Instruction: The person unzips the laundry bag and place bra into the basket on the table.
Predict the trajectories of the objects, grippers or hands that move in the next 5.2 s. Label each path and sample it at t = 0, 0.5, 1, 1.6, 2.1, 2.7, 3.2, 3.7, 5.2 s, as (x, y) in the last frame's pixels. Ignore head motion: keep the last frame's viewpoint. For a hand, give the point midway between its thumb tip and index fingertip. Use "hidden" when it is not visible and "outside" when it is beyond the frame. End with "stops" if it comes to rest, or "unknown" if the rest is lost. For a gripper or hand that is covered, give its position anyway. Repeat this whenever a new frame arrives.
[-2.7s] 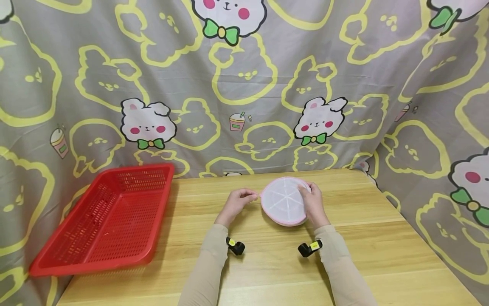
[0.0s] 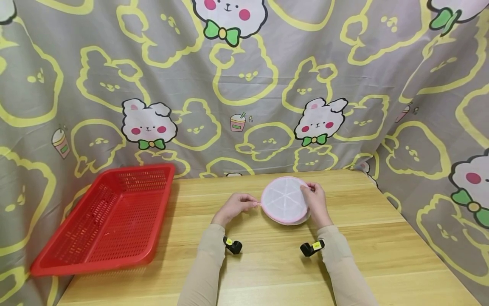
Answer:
left hand: (258, 205) (256, 201) (256, 198) (257, 192) (259, 190) (261, 190) (261, 191) (260, 192) (259, 195)

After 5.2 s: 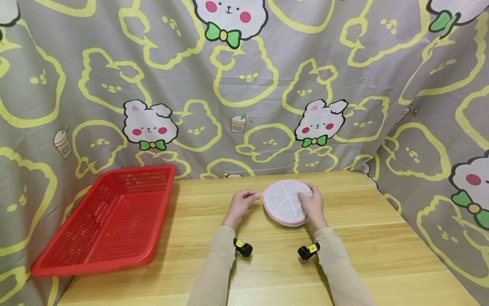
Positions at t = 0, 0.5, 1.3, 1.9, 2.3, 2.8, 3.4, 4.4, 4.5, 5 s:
left hand: (259, 196) (260, 198) (262, 203) (263, 207) (265, 210) (266, 211) (264, 208) (260, 202) (260, 201) (260, 197)

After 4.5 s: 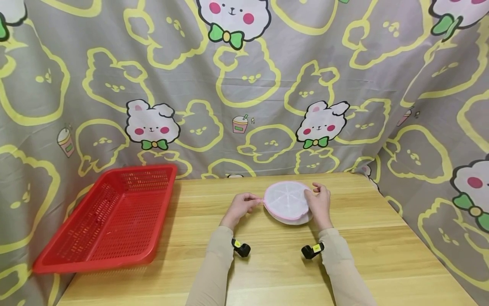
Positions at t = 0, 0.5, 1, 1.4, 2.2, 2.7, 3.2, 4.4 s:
right hand: (312, 188) (312, 188) (311, 188) (309, 188) (303, 192) stops

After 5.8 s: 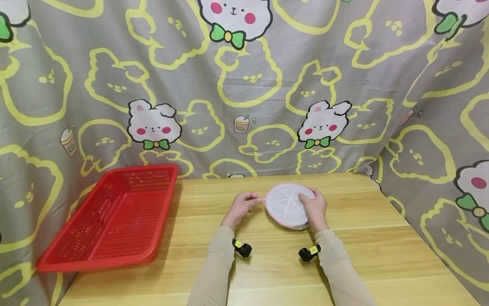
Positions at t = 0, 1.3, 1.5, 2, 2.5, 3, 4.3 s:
left hand: (262, 201) (266, 209) (267, 211) (266, 209) (263, 204) (262, 201) (264, 195)

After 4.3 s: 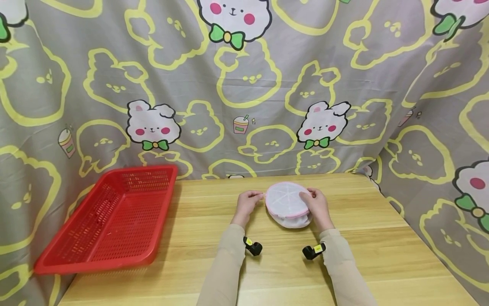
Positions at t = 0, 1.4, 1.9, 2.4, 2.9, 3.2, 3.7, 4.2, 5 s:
left hand: (263, 196) (262, 198) (262, 198) (262, 201) (263, 204) (264, 205) (264, 207) (264, 206) (261, 203)

